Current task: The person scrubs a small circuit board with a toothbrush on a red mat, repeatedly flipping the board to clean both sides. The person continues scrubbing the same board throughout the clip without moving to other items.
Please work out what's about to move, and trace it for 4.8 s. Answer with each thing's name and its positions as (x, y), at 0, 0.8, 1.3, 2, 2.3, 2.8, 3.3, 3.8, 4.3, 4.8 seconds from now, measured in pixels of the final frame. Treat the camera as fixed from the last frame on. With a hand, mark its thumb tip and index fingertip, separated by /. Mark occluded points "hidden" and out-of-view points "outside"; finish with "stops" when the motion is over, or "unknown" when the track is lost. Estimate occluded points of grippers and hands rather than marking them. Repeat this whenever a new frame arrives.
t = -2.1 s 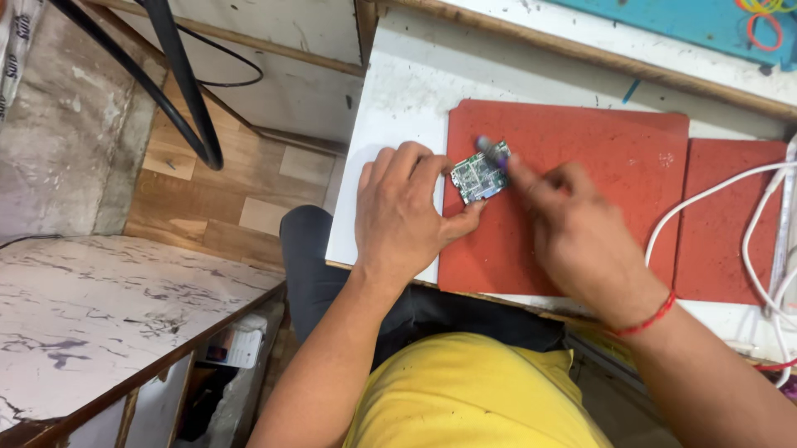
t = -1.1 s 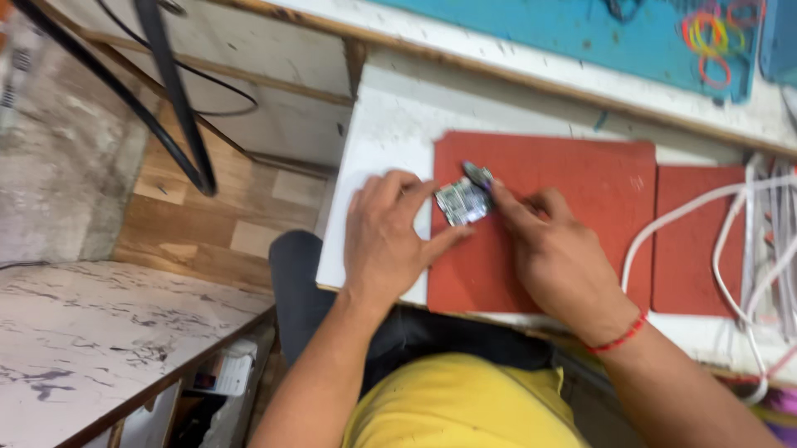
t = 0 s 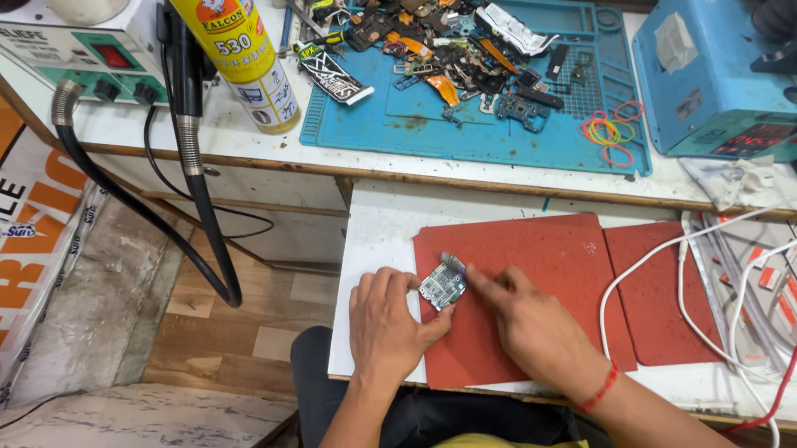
purple and teal toothbrush: (463, 270) (446, 292) (450, 297) (453, 282) (465, 281) (471, 278) (461, 273) (462, 266) (469, 273) (461, 262)
left hand: (447, 308)/(417, 285) (446, 312)/(411, 258) (445, 315)/(407, 263) (444, 311)/(420, 270) (446, 311)/(421, 272) (445, 310)/(421, 274) (446, 310)/(421, 273) (449, 312)/(419, 269) (447, 312)/(416, 269) (444, 311)/(422, 270)
right hand: (504, 312)/(470, 269) (503, 304)/(453, 272) (507, 314)/(460, 277) (495, 312)/(458, 273) (501, 319)/(468, 276) (506, 318)/(471, 272) (493, 313)/(460, 274) stops

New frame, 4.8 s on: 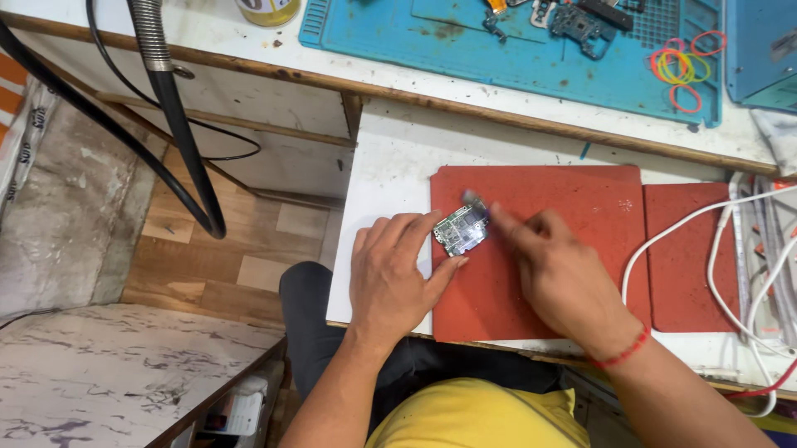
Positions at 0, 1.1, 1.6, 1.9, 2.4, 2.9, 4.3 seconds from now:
purple and teal toothbrush: (484, 208) (474, 243) (483, 252) (469, 246) (465, 237) (466, 244) (488, 214)
right hand: (521, 268)/(485, 223) (526, 278)/(487, 231) (533, 287)/(493, 237) (522, 269)/(489, 225) (509, 271)/(473, 228) (523, 273)/(483, 221) (522, 269)/(487, 226)

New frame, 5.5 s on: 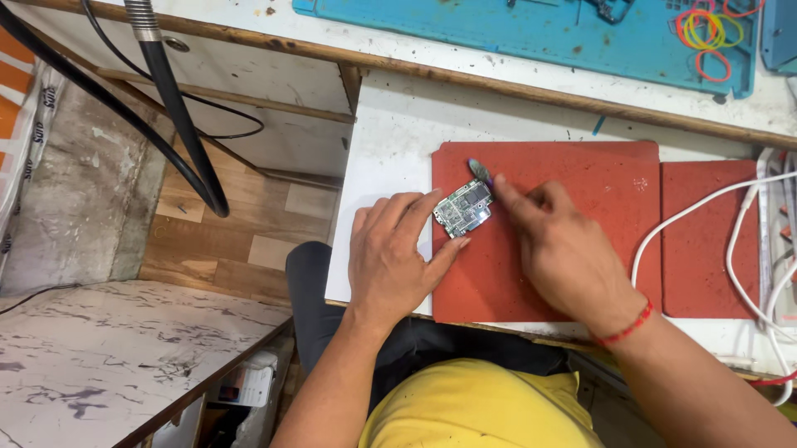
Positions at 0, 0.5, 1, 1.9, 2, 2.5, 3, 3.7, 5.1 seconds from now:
purple and teal toothbrush: (489, 182) (485, 215) (476, 202) (477, 207) (460, 226) (473, 201) (496, 200) (496, 195) (439, 222)
left hand: (463, 240)/(442, 193) (464, 242)/(440, 192) (463, 246)/(436, 193) (461, 247)/(440, 195) (461, 245)/(442, 195) (461, 244)/(440, 195) (465, 242)/(441, 194) (466, 241)/(438, 202) (409, 272)/(431, 226)
right hand: (523, 238)/(487, 195) (532, 264)/(491, 214) (524, 258)/(484, 213) (518, 260)/(482, 216) (518, 256)/(482, 213) (519, 242)/(484, 198) (537, 259)/(499, 207) (509, 226)/(497, 180) (488, 222)/(477, 178)

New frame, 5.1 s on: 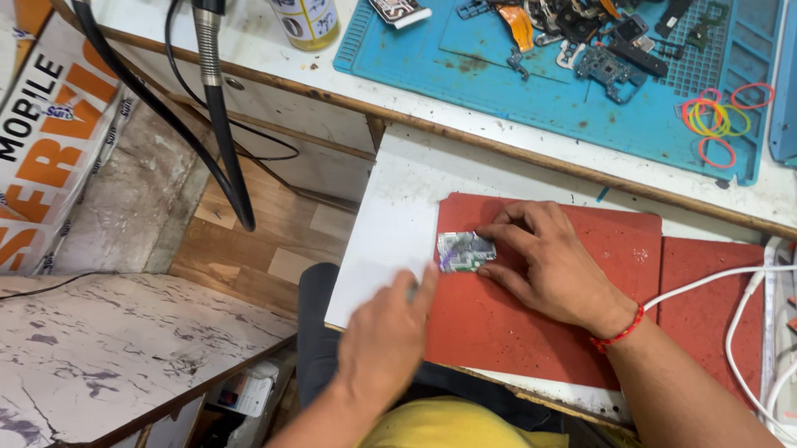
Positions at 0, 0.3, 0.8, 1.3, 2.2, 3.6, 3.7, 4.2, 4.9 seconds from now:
purple and teal toothbrush: (441, 268) (445, 284) (429, 271) (429, 262) (432, 264) (431, 261) (434, 280) (450, 284) (442, 273)
right hand: (487, 274)/(480, 231) (494, 267)/(482, 234) stops

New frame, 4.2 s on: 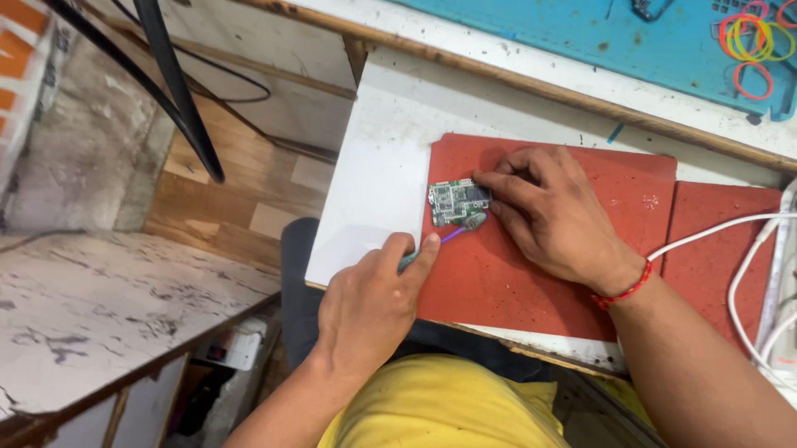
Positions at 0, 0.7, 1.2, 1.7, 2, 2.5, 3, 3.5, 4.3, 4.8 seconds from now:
purple and teal toothbrush: (448, 235) (440, 224) (445, 216) (412, 196) (428, 229) (441, 231) (447, 235) (431, 226) (406, 204) (431, 227)
left hand: (395, 266)/(426, 230) (394, 260)/(422, 224) (405, 250)/(429, 213) (386, 253)/(413, 220) (390, 263)/(417, 229) (393, 268)/(426, 229) (398, 275)/(426, 233) (391, 271)/(417, 231) (377, 252)/(394, 212) (394, 260)/(415, 223)
right hand: (500, 211)/(483, 179) (497, 213)/(481, 179) (496, 211)/(488, 175) (496, 209)/(490, 174) (497, 210)/(491, 176) (496, 210)/(487, 175) (483, 228)/(481, 175) (482, 224)/(486, 179) (477, 278)/(462, 246) (482, 236)/(487, 181)

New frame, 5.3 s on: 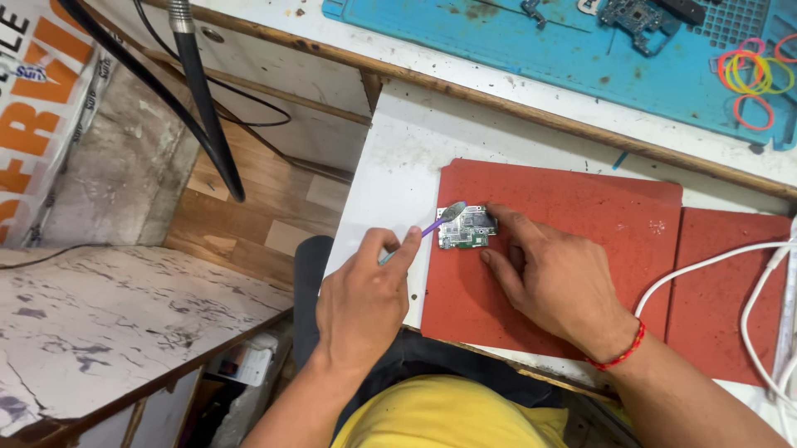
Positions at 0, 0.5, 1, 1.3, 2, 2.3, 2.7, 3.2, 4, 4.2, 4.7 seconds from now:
purple and teal toothbrush: (430, 228) (432, 234) (441, 254) (430, 243) (443, 234) (435, 229) (411, 229) (418, 227) (440, 250) (450, 253) (448, 252)
left hand: (405, 283)/(431, 246) (396, 282)/(423, 246) (390, 287)/(422, 248) (388, 285)/(413, 248) (411, 280)/(432, 239) (407, 284)/(430, 244) (385, 282)/(411, 245) (390, 287)/(418, 248) (394, 289)/(422, 249) (397, 287)/(430, 249) (397, 283)/(426, 249)
right hand: (485, 256)/(490, 206) (487, 252)/(488, 201) (487, 248)/(489, 202) (484, 250)/(486, 204) (483, 252)/(488, 205) (483, 251)/(490, 201) (483, 249)/(490, 202) (496, 228)/(486, 200) (486, 247)/(486, 201) stops

